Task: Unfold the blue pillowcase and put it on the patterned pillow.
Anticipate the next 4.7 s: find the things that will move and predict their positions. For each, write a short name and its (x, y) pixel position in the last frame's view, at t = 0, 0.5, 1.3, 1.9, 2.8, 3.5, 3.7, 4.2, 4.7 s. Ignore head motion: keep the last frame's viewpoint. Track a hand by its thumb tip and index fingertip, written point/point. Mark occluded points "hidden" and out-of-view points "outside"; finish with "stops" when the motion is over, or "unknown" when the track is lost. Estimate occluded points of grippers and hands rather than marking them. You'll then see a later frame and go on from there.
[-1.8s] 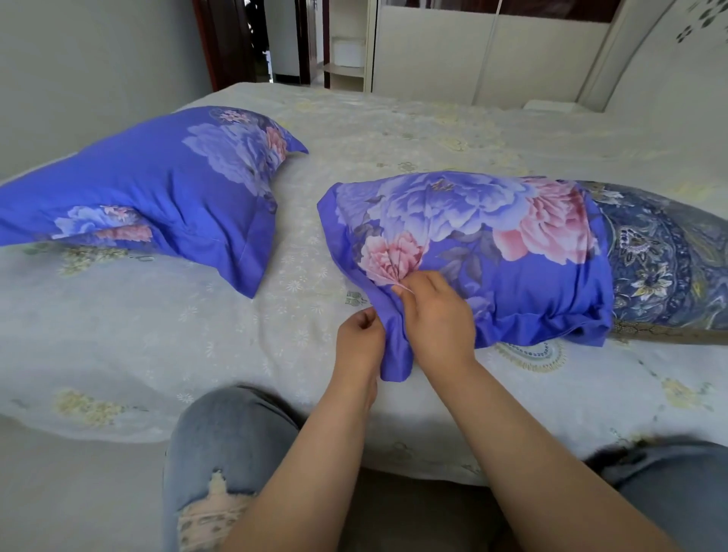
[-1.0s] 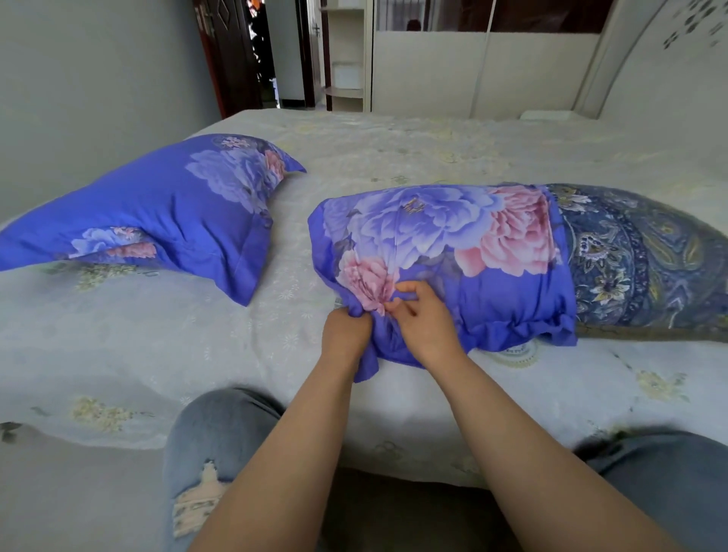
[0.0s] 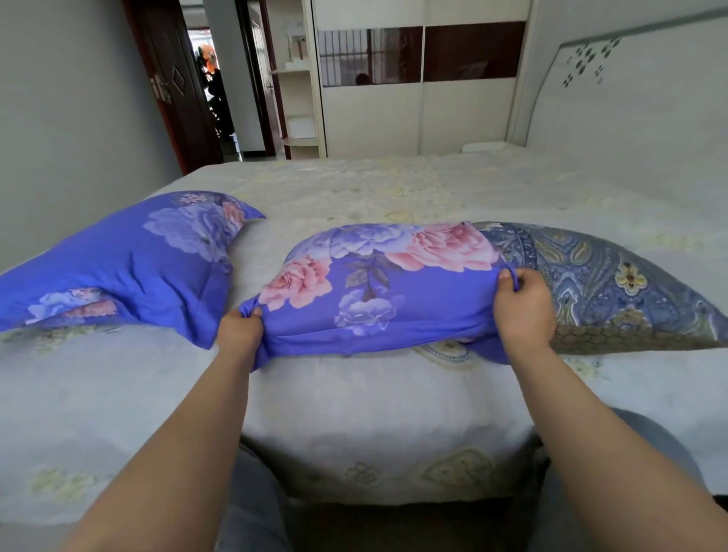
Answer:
blue floral pillowcase: (381, 290) (370, 295) (389, 296) (348, 277) (350, 279) (366, 232) (393, 226) (386, 238) (403, 236)
paisley patterned pillow: (574, 287) (565, 274) (586, 302) (506, 277) (498, 280) (413, 317) (402, 331) (423, 330) (434, 342)
left hand: (259, 311)/(261, 313) (251, 329)/(248, 338) (306, 266)/(292, 280) (292, 227)/(287, 218) (354, 287)/(338, 259) (341, 233)/(333, 230) (371, 278)/(360, 254) (361, 295)/(359, 284) (383, 279)/(378, 276)
right hand: (507, 272)/(505, 284) (474, 223)/(477, 233) (517, 255)/(521, 270) (412, 241)/(421, 240) (467, 315)/(468, 316) (410, 271)/(421, 286) (380, 273)/(397, 285) (487, 253)/(489, 248) (502, 284)/(506, 272)

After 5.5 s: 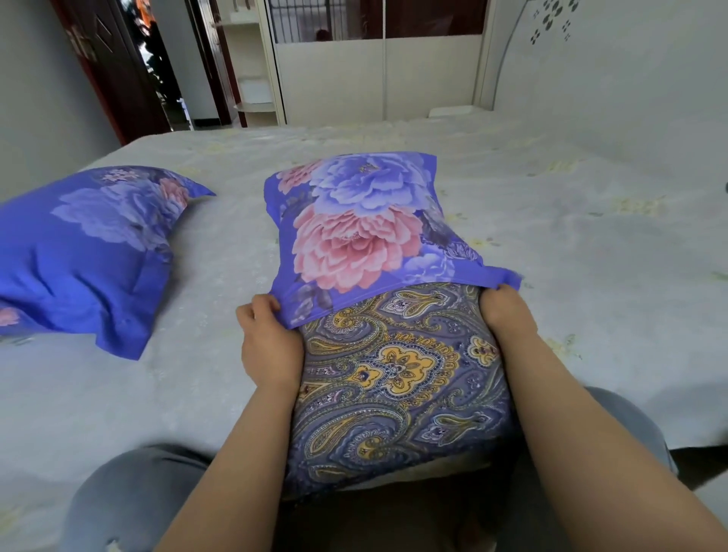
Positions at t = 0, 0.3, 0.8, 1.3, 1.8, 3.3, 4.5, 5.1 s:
blue floral pillowcase: (362, 228) (362, 222) (375, 36) (260, 186) (274, 213) (339, 228) (349, 267) (339, 254)
paisley patterned pillow: (392, 353) (387, 334) (417, 194) (311, 274) (302, 309) (351, 310) (349, 280) (340, 265)
left hand: (279, 325)/(277, 307) (294, 294)/(292, 298) (352, 213)/(364, 209) (233, 191)/(266, 206) (265, 287)/(251, 231) (288, 272)/(280, 246) (238, 419)/(252, 408) (374, 355)/(344, 276)
right hand: (496, 295)/(493, 302) (472, 271)/(473, 287) (409, 65)/(415, 64) (262, 185)/(265, 196) (296, 282)/(307, 199) (413, 281)/(387, 242) (508, 351)/(493, 336) (383, 247)/(419, 229)

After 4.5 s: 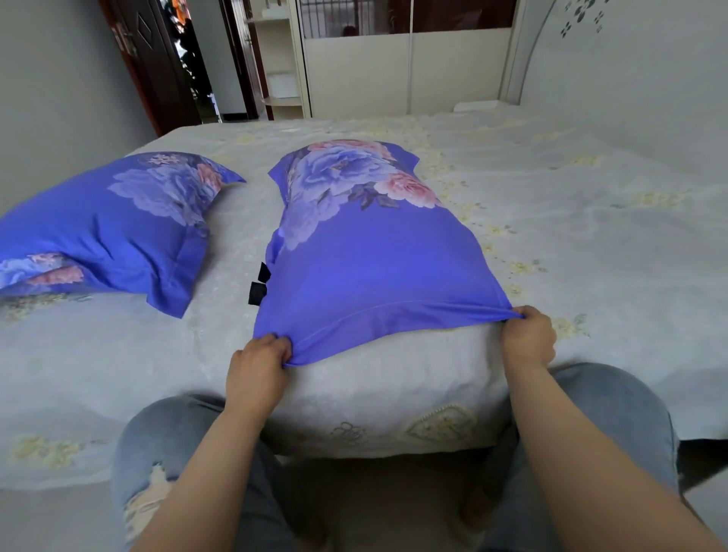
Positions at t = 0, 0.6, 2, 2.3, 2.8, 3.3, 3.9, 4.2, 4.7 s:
blue floral pillowcase: (370, 245) (361, 230) (377, 186) (381, 187) (383, 186) (389, 197) (363, 185) (362, 181) (361, 187)
paisley patterned pillow: (370, 256) (362, 242) (396, 262) (388, 268) (385, 266) (395, 282) (380, 271) (379, 275) (366, 266)
left hand: (266, 375)/(279, 366) (390, 324)/(366, 251) (391, 365)/(419, 378) (327, 235)/(325, 222) (367, 230)/(340, 222) (305, 251)/(300, 248) (294, 239)/(297, 226) (292, 235)/(298, 247) (300, 260)/(295, 255)
right hand: (518, 329)/(504, 316) (402, 224)/(437, 210) (323, 258)/(330, 230) (357, 248)/(364, 229) (386, 222)/(419, 208) (486, 260)/(486, 265) (455, 208)/(448, 191) (452, 217)/(454, 226) (352, 259)/(361, 236)

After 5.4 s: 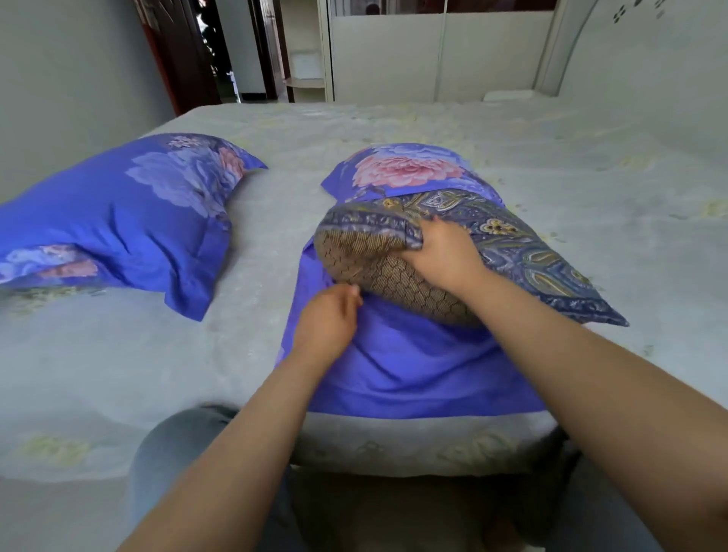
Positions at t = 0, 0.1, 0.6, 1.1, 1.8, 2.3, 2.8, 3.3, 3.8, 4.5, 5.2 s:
blue floral pillowcase: (404, 353) (415, 347) (426, 331) (378, 301) (405, 315) (402, 318) (417, 340) (433, 317) (413, 311) (420, 280) (430, 260)
paisley patterned pillow: (415, 245) (409, 235) (412, 221) (405, 214) (443, 228) (453, 235) (427, 241) (433, 219) (416, 217) (418, 213) (441, 213)
left hand: (355, 288)/(358, 303) (374, 321)/(363, 299) (378, 290)/(353, 273) (499, 289)/(481, 289) (382, 258)/(372, 260) (378, 273)/(369, 267) (384, 294)/(345, 283) (426, 238)/(427, 196) (420, 217)/(393, 190) (429, 258)/(433, 263) (397, 223)/(382, 239)
right hand: (394, 254)/(402, 230) (393, 238)/(402, 224) (401, 191)/(408, 183) (378, 184)/(388, 175) (405, 269)/(393, 246) (409, 297)/(388, 282) (477, 235)/(507, 215) (526, 241)/(521, 228) (481, 280)/(476, 263) (483, 245)/(463, 224) (479, 236)/(491, 244)

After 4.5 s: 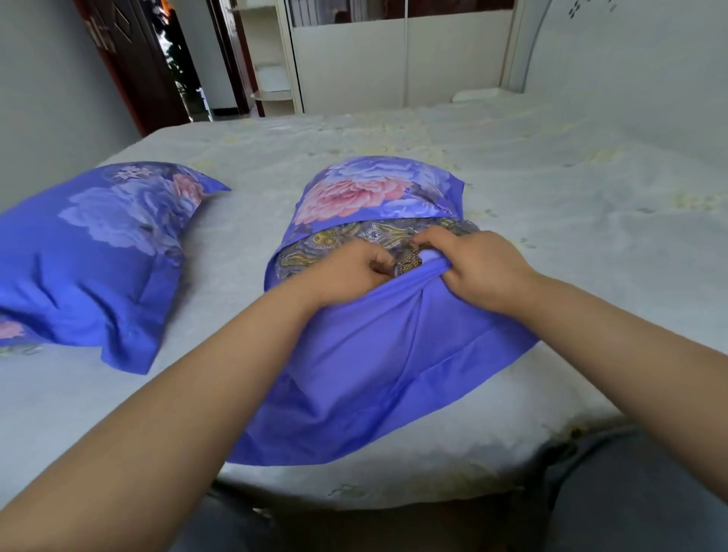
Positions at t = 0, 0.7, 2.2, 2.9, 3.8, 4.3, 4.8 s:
blue floral pillowcase: (381, 307) (391, 285) (350, 278) (344, 286) (345, 279) (341, 272) (356, 279)
paisley patterned pillow: (373, 237) (397, 234) (357, 235) (357, 240) (354, 241) (357, 247) (369, 250)
left hand: (388, 284)/(392, 289) (351, 249)/(337, 267) (430, 325)/(408, 296) (409, 332)/(410, 342) (349, 290)/(359, 310) (390, 290)/(378, 296) (426, 314)/(402, 324)
right hand: (444, 265)/(422, 243) (440, 254)/(453, 261) (452, 359)/(476, 351) (456, 325)/(458, 330) (412, 381)/(397, 320) (408, 388)/(434, 364) (451, 319)/(484, 336)

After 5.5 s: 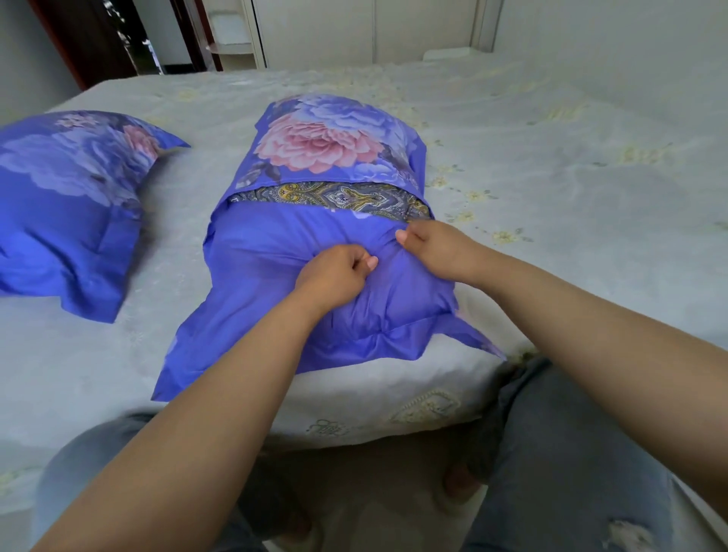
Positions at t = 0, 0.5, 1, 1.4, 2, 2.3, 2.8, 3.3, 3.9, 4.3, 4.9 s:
blue floral pillowcase: (328, 231) (322, 227) (323, 231) (338, 224) (358, 213) (364, 203) (378, 210) (374, 212) (368, 212) (361, 217) (331, 219)
paisley patterned pillow: (332, 198) (331, 194) (328, 194) (329, 169) (348, 157) (355, 158) (358, 177) (354, 176) (352, 172) (344, 176) (328, 200)
left hand: (373, 258)/(363, 275) (361, 243)/(353, 265) (370, 248)/(366, 263) (330, 257)/(297, 243) (288, 284)/(288, 285) (272, 226)/(274, 231) (317, 256)/(311, 270) (334, 248)/(317, 249) (324, 321)/(336, 308) (290, 339)/(296, 335) (206, 311)/(217, 312)
right hand: (399, 236)/(415, 254) (421, 275)/(440, 265) (387, 249)/(403, 261) (403, 241)/(434, 229) (325, 298)/(333, 279) (319, 254)/(330, 260) (342, 251)/(349, 259) (363, 250)/(368, 266) (337, 258)/(346, 255) (323, 237)/(335, 215) (285, 168)/(304, 142)

